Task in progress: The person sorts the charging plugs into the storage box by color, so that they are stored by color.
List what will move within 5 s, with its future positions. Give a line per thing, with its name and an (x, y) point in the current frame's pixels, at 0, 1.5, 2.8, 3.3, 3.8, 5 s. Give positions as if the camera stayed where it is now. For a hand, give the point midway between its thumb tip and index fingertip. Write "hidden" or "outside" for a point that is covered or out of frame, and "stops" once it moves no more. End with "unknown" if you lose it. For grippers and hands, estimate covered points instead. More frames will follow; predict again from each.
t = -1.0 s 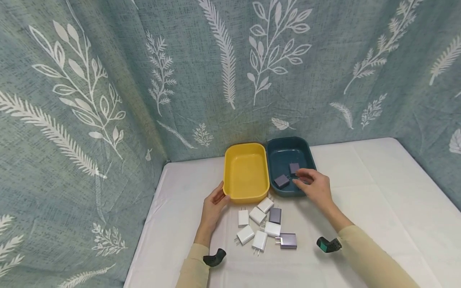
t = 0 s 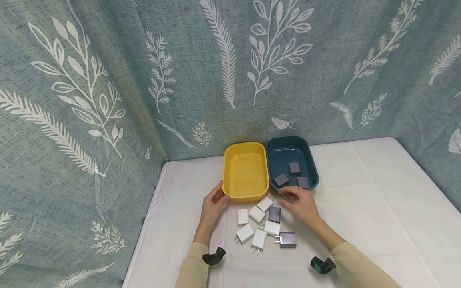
purple charging plug: (274, 214) (274, 214) (275, 214) (274, 214) (273, 207) (276, 184)
right hand: (268, 195) (268, 211) (268, 213) (269, 211) (268, 206) (270, 187)

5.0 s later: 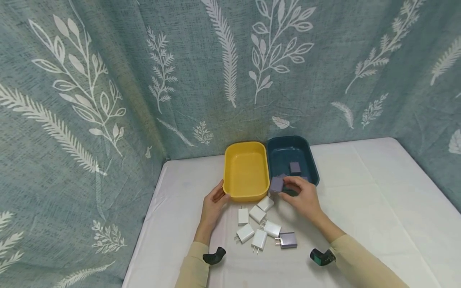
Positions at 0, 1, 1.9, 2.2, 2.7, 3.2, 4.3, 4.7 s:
purple charging plug: (277, 184) (280, 167) (280, 161) (280, 157) (276, 157) (280, 152) stops
right hand: (271, 186) (274, 169) (273, 162) (272, 159) (274, 158) (277, 163) (280, 178) (281, 186)

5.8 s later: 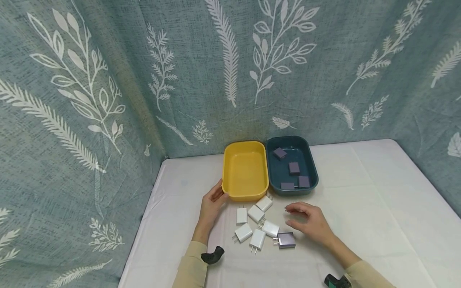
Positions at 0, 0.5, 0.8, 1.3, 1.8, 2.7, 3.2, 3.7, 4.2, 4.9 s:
purple charging plug: (286, 240) (286, 240) (286, 240) (286, 240) (286, 239) (286, 224) (284, 212) (282, 200) (282, 190) (280, 180)
right hand: (275, 213) (274, 224) (275, 229) (275, 235) (277, 235) (278, 220) (276, 210) (276, 198) (275, 189) (274, 178)

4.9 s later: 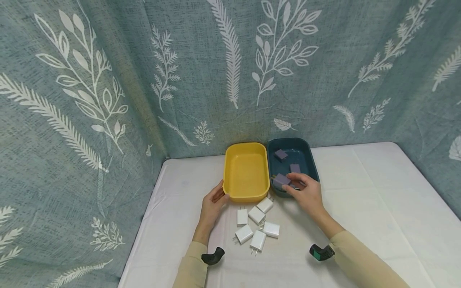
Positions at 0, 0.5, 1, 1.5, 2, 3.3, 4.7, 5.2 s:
purple charging plug: (281, 182) (281, 173) (281, 168) (283, 163) (280, 169) stops
right hand: (275, 180) (275, 173) (275, 168) (276, 163) (281, 167) (270, 192) (265, 223) (265, 226)

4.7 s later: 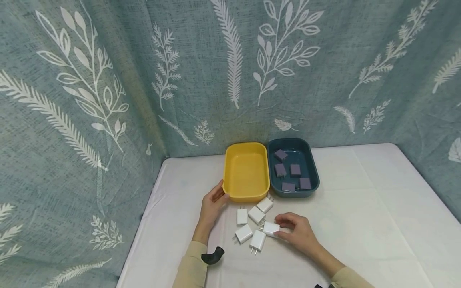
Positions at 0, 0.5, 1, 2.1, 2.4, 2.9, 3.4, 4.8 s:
white charging plug: (272, 229) (271, 229) (271, 229) (270, 222) (268, 215) (268, 201) (261, 189) (252, 189)
right hand: (264, 224) (264, 227) (264, 227) (264, 219) (264, 212) (263, 200) (256, 189) (248, 178)

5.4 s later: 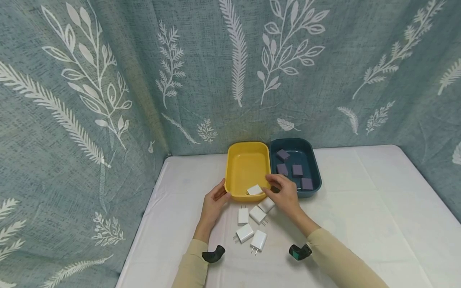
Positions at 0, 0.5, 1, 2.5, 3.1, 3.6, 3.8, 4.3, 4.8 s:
right hand: (254, 182) (257, 189) (256, 198) (255, 203) stops

